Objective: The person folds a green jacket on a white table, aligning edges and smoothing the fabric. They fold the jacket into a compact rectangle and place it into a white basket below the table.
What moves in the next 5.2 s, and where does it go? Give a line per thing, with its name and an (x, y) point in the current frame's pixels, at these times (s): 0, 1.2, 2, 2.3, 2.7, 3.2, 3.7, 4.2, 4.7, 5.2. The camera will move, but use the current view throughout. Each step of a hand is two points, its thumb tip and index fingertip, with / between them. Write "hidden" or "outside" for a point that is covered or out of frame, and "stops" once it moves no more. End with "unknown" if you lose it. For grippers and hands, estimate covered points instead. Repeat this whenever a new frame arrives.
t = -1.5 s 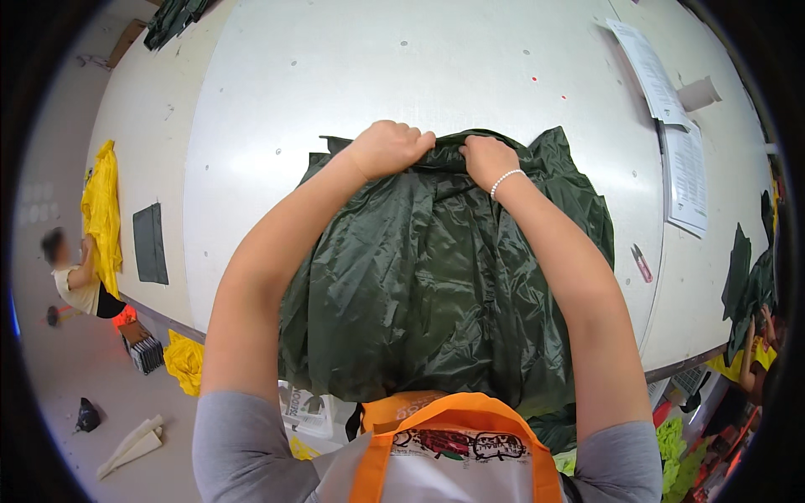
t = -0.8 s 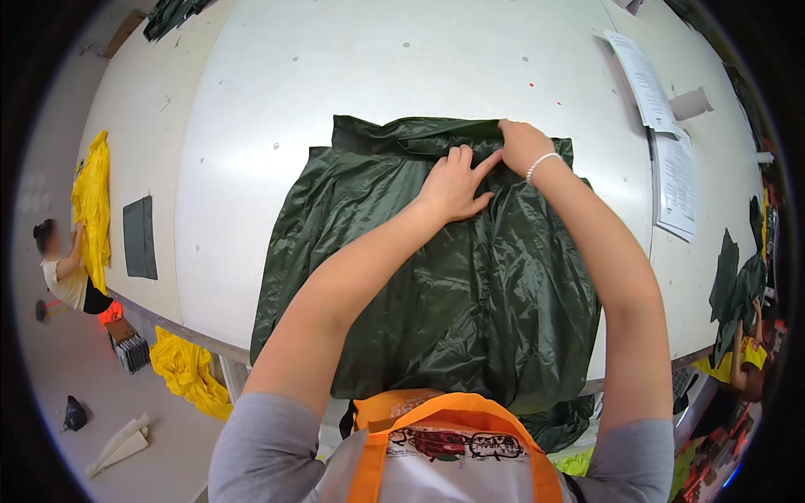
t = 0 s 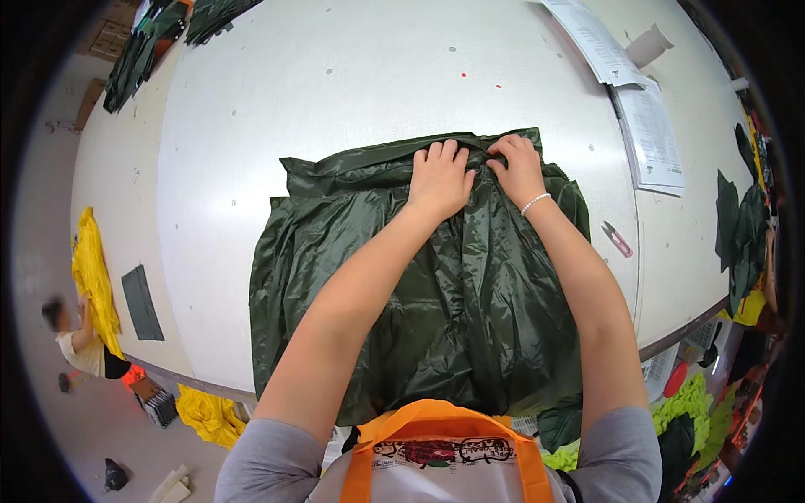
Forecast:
dark green jacket: (428, 277) (421, 280) (422, 282) (411, 279) (391, 289) (378, 308) stops
pink thread snips: (618, 239) (618, 239) (618, 239) (609, 240) (421, 208) (262, 246) (267, 239) (285, 234) (291, 230) (269, 248)
left hand: (472, 173)/(465, 154) (346, 163)/(340, 167) (308, 180)/(279, 179) (309, 206)/(300, 211) (299, 219)/(297, 209) (294, 229)/(295, 216) (297, 231)/(297, 216) (285, 230)/(290, 221) (285, 223)/(295, 216) (286, 226)/(297, 222)
right hand: (492, 162)/(493, 152) (501, 153)/(504, 151) (558, 161)/(561, 148) (610, 241)/(618, 233) (441, 199)/(445, 179) (305, 225)/(302, 209) (297, 219)/(298, 209) (312, 213)/(315, 205) (310, 207)/(319, 203) (305, 231)/(313, 215)

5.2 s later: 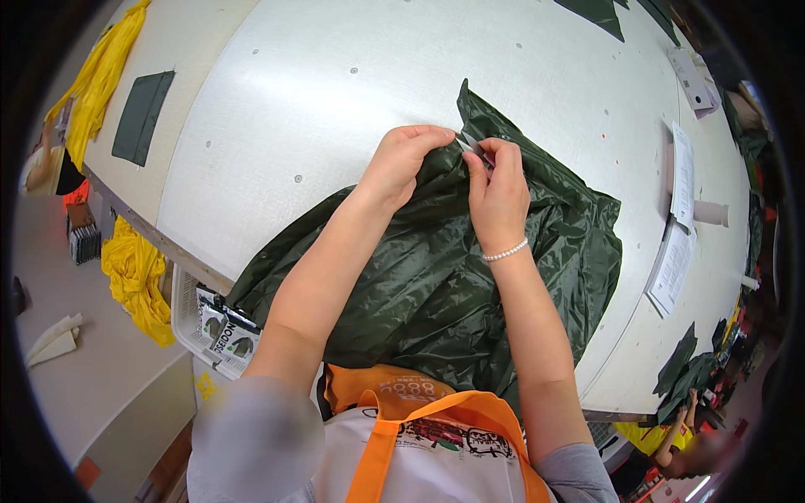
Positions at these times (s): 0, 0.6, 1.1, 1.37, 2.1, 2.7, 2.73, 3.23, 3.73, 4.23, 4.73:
dark green jacket: (443, 264) (453, 260) (516, 267) (529, 266) (503, 271) (498, 344) (506, 361) (374, 498) outside outside (515, 430)
pink thread snips: (475, 148) (484, 148) (637, 240) (649, 248) (637, 318) (635, 337) stops
left hand: (446, 135)/(455, 139) (442, 135)/(450, 138) (466, 125)/(459, 96) (607, 215)/(620, 170) (507, 248)/(503, 241) (544, 324)/(552, 302) (541, 347)/(552, 323) outside outside outside unknown
right hand: (467, 154)/(485, 148) (465, 155)/(481, 149) (618, 234)/(620, 235) (621, 236)/(623, 226) (630, 318)/(636, 320) (590, 357)/(571, 355) (595, 350)/(585, 344) (450, 413)/(451, 407) outside unknown

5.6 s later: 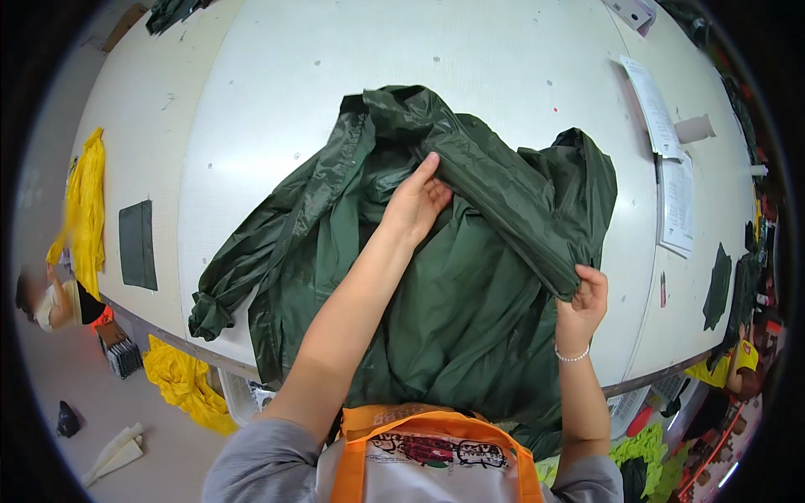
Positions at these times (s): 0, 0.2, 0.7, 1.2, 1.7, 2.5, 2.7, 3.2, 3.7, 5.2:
dark green jacket: (434, 264) (430, 265) (431, 265) (483, 270) (437, 320) (329, 404) (339, 428) (401, 453) (411, 462) (411, 456)
pink thread snips: (663, 289) (663, 289) (663, 289) (659, 264) (661, 283) outside outside outside outside outside
left hand: (430, 155)/(448, 164) (424, 176)/(426, 161) (414, 177)/(409, 155) (357, 202)/(363, 186) (406, 248)/(400, 208) (366, 389)/(356, 366) (375, 400)/(366, 378) (415, 417)/(403, 395) (401, 424)/(388, 408) (416, 416)/(400, 403)
right hand: (554, 282)/(574, 265) (533, 311)/(549, 292) (653, 289)/(661, 279) (651, 267)/(659, 261) (657, 275)/(652, 271) (389, 395)/(395, 397) (410, 398)/(413, 393) (451, 404)/(453, 388) (445, 422)/(459, 408) (434, 417)/(451, 404)

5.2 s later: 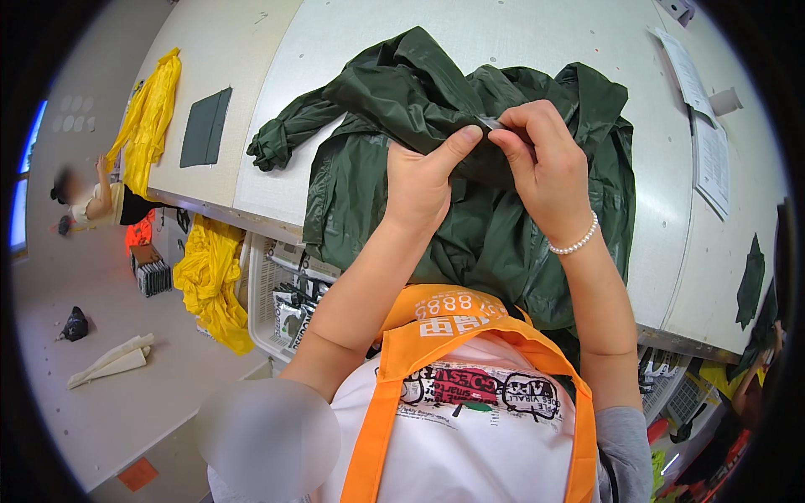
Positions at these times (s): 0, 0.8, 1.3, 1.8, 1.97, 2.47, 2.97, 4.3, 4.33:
dark green jacket: (463, 182) (475, 177) (482, 177) (478, 182) (479, 179) (483, 186) (485, 184) (544, 127) (539, 128)
pink thread snips: (494, 126) (687, 211) (557, 129) (558, 120) (598, 120) (548, 146) (612, 132) (686, 264) (687, 261)
left hand: (474, 134)/(462, 108) (420, 105)/(430, 88) (417, 102)/(437, 94) (507, 144)/(488, 106) (495, 127)/(481, 99) (503, 134)/(491, 106) (491, 126)/(480, 95) (542, 4)/outside (543, 27)/outside
right hand: (491, 135)/(507, 122) (716, 187)/(708, 172) (527, 136)/(527, 121) (532, 120)/(528, 128) (571, 116)/(564, 121) (537, 147)/(547, 140) (609, 127)/(599, 115) (683, 267)/(689, 269) (683, 263)/(688, 264)

